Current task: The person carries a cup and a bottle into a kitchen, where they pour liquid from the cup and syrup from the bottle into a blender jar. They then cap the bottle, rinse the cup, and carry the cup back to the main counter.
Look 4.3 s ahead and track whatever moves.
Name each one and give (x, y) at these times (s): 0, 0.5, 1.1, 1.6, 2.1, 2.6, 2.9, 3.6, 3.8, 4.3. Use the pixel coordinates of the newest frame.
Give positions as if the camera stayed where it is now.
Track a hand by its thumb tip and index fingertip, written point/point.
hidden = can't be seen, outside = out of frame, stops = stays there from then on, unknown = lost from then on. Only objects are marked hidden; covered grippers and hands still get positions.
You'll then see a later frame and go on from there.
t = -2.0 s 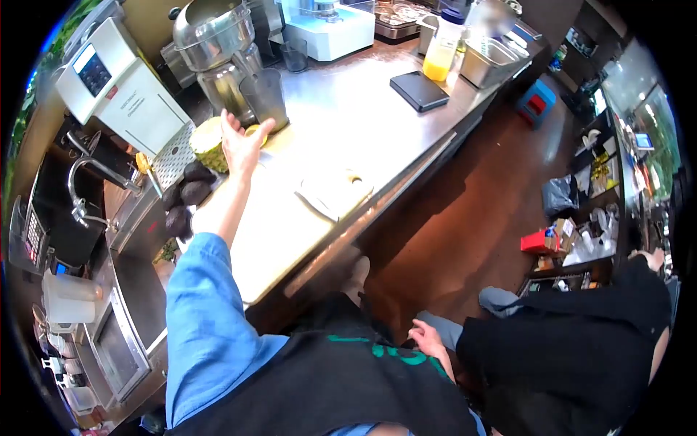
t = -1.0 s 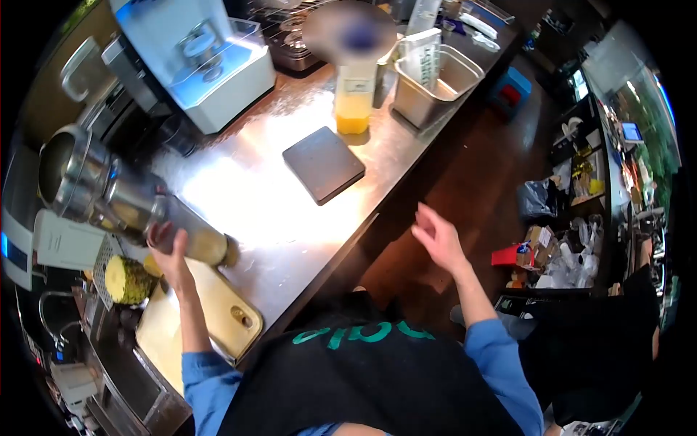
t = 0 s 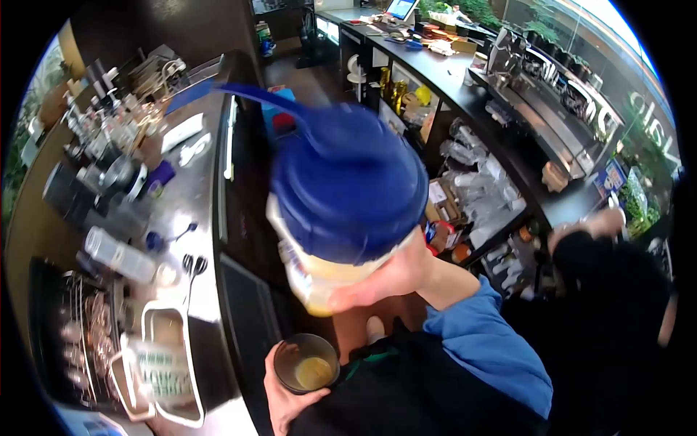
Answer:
smoky translucent plastic cup: (307, 364) (289, 144) (322, 51) (317, 35) (316, 22) (306, 12) (288, 10) (248, 17) (238, 23) (215, 29)
blue-topped bottle of yellow syrup: (338, 223) (367, 129) (290, 54) (295, 40) (289, 31) (283, 22) (269, 21) (255, 16) (248, 19) (225, 24)
blue bottle cap with strap: (343, 136) (357, 93) (285, 41) (285, 24) (285, 16) (279, 16) (269, 12) (250, 7) (243, 11) (219, 16)
smartphone in a pale green case: hidden (374, 33) (374, 33) (374, 33) (383, 36) (356, 8) (322, 3) (236, 27) (224, 36) (214, 47)
wooden door with ribbed glass panel: hidden hidden hidden hidden (246, 16) (246, 16) (246, 16) (246, 16) (221, 22) (201, 33)
left hand: (331, 391)/(283, 344) (302, 150)/(278, 136) (326, 52)/(315, 44) (320, 35)/(315, 30) (316, 23)/(315, 19) (305, 13)/(305, 10) (287, 11)/(286, 8) (250, 16)/(243, 18) (241, 20)/(234, 23) (218, 26)/(210, 29)
right hand: (332, 308)/(313, 202) (350, 124)/(362, 111) (300, 52)/(287, 45) (374, 33)/(388, 35) (383, 42)/(393, 39) (358, 11)/(366, 11) (322, 6)/(326, 6) (240, 23)/(237, 27) (226, 32)/(223, 36) (214, 44)/(212, 48)

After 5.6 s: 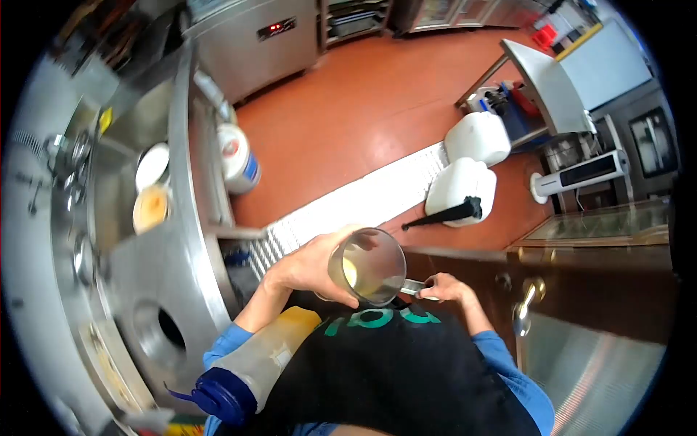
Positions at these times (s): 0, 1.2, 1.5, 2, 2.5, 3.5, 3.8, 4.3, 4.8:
smoky translucent plastic cup: (368, 267) outside outside (531, 2) (560, 27) (604, 74) (613, 84) (621, 99) (624, 112)
blue-topped bottle of yellow syrup: (259, 363) outside outside outside (544, 7) (595, 57) (607, 70) (616, 85) (620, 97)
blue bottle cap with strap: (209, 400) outside outside outside outside (594, 51) (606, 64) (616, 80) (622, 92)
smartphone in a pale green case: (417, 289) (499, 32) (524, 41) (528, 32) (558, 56) (595, 95) (615, 116) (622, 128) (622, 129)
left hand: (359, 312)/(381, 237) outside outside/(515, 1) (528, 0)/(534, 5) (557, 24)/(561, 29) (603, 73)/(604, 74) (612, 84)/(613, 84) (620, 99)/(622, 99) (623, 113)/(624, 112)
right hand: (420, 298)/(427, 294) (506, 31)/(495, 33) (528, 39)/(520, 41) (532, 32)/(527, 34) (552, 60)/(547, 59) (596, 94)/(593, 95) (615, 113)/(615, 118) (621, 127)/(624, 131) (623, 122)/(624, 124)

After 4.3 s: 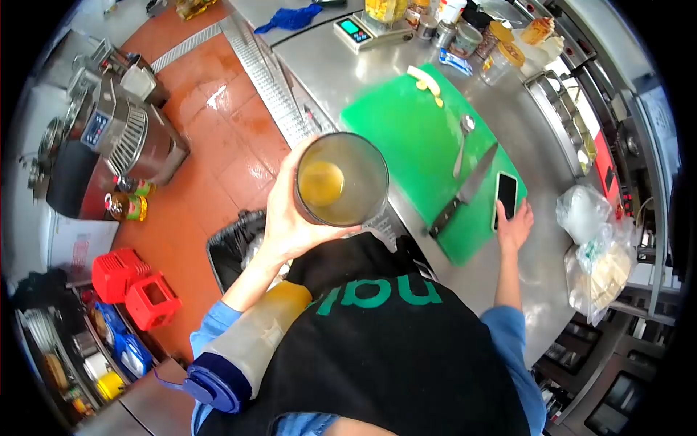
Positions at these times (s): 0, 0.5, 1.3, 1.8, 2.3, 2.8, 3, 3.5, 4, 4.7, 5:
smoky translucent plastic cup: (340, 180) (321, 31) outside outside outside outside outside outside outside outside outside
blue-topped bottle of yellow syrup: (248, 344) (236, 105) outside outside (222, 17) stops
blue bottle cap with strap: (203, 390) (174, 95) outside outside (186, 7) (182, 12) stops
left hand: (358, 225)/(314, 139) (335, 50)/(303, 26) (311, 13)/outside outside (310, 17)/(330, 17) (306, 12)/(321, 14) stops
right hand: (499, 203)/(525, 198) (394, 77)/(400, 69) (354, 68)/(363, 50) (317, 7)/(368, 7) outside outside outside outside outside outside outside

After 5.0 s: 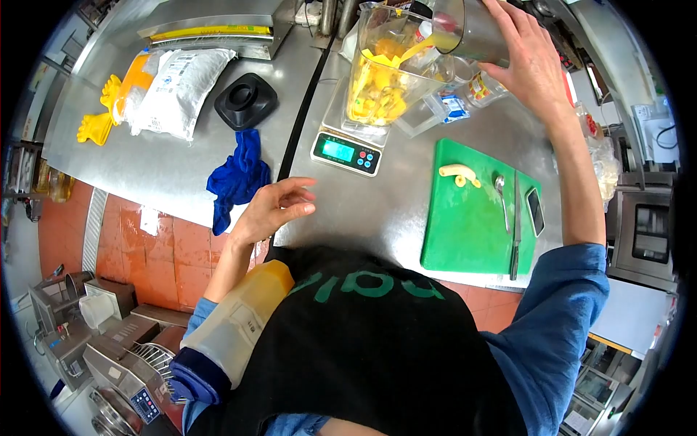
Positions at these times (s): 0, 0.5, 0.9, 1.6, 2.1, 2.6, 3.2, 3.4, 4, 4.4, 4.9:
smoky translucent plastic cup: (475, 28) (464, 26) (469, 26) (516, 52) (493, 121) stops
blue-topped bottle of yellow syrup: (232, 329) (231, 329) (232, 327) (235, 325) (268, 322) (281, 308) (411, 222) (418, 242) (403, 235) (379, 244) (514, 132)
blue bottle cap with strap: (184, 383) (183, 383) (182, 381) (186, 378) (238, 377) (255, 329) (425, 217) (430, 239) (417, 239) (373, 220) (272, 208)
left hand: (315, 210)/(315, 184) (313, 208)/(312, 184) (315, 208)/(315, 184) (326, 201)/(325, 180) (355, 190)/(349, 175) (361, 202)/(363, 203) (438, 232)/(434, 188) (445, 249)/(455, 226) (419, 248)/(441, 239) (390, 215)/(403, 212) (266, 192)/(283, 200)
right hand: (492, 68)/outside (478, 53)/outside (480, 49)/outside (500, 83)/(545, 53) (486, 136)/(506, 135) (318, 325)/(249, 271) (403, 217)/(418, 198) (405, 246)/(418, 213) (394, 244)/(396, 197) (377, 255)/(382, 211) (496, 152)/(533, 98)

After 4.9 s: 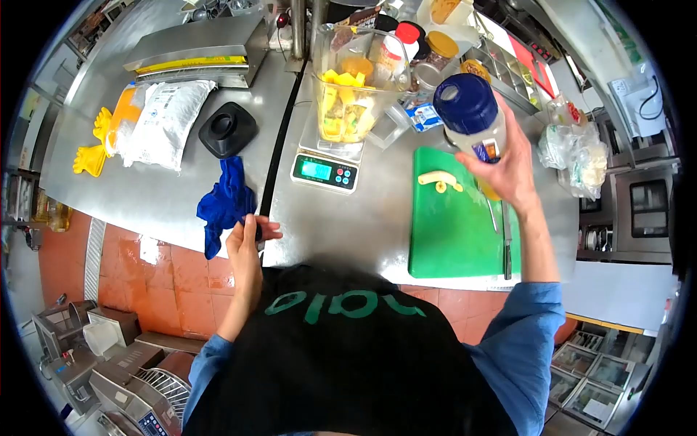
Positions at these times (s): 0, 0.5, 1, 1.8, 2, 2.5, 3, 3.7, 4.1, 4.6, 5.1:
blue-topped bottle of yellow syrup: (477, 129) (468, 85) (470, 78) (474, 64) (480, 65) (466, 78) (464, 77) (475, 76) (470, 77) (465, 77) (463, 76)
blue bottle cap with strap: (255, 229) (258, 230) (260, 230) (261, 234) (263, 234) (266, 236) stops
left hand: (249, 214)/(265, 221) (254, 217)/(270, 224) (258, 217)/(273, 223) (258, 219)/(274, 224) (260, 219)/(276, 224) (263, 220)/(278, 226) (265, 220)/(278, 226) stops
right hand: (462, 152)/(492, 91) (469, 108)/(472, 42) unknown

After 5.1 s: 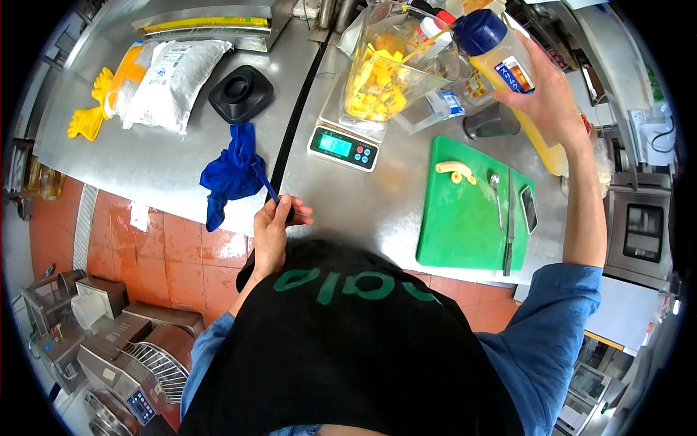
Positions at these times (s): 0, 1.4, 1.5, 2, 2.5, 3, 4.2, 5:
blue-topped bottle of yellow syrup: (510, 78) (508, 81) (508, 81) (537, 91) (418, 199) (414, 212) (418, 217) (442, 217)
blue bottle cap with strap: (285, 211) (288, 212) (288, 213) (279, 207) (451, 177) (449, 200) (436, 216) (432, 215)
left hand: (286, 195)/(300, 203) (289, 195)/(303, 203) (289, 195)/(303, 203) (269, 191)/(290, 192) (451, 195)/(475, 172) (443, 208)/(463, 192) (438, 242)/(445, 215) (427, 249)/(451, 210)
right hand: (504, 89)/(514, 30) (509, 100)/(511, 36) (509, 101)/(511, 37) (522, 93)/(535, 60) (393, 215)/(414, 174) (392, 223)/(416, 181) (399, 229)/(426, 186) (453, 201)/(489, 170)

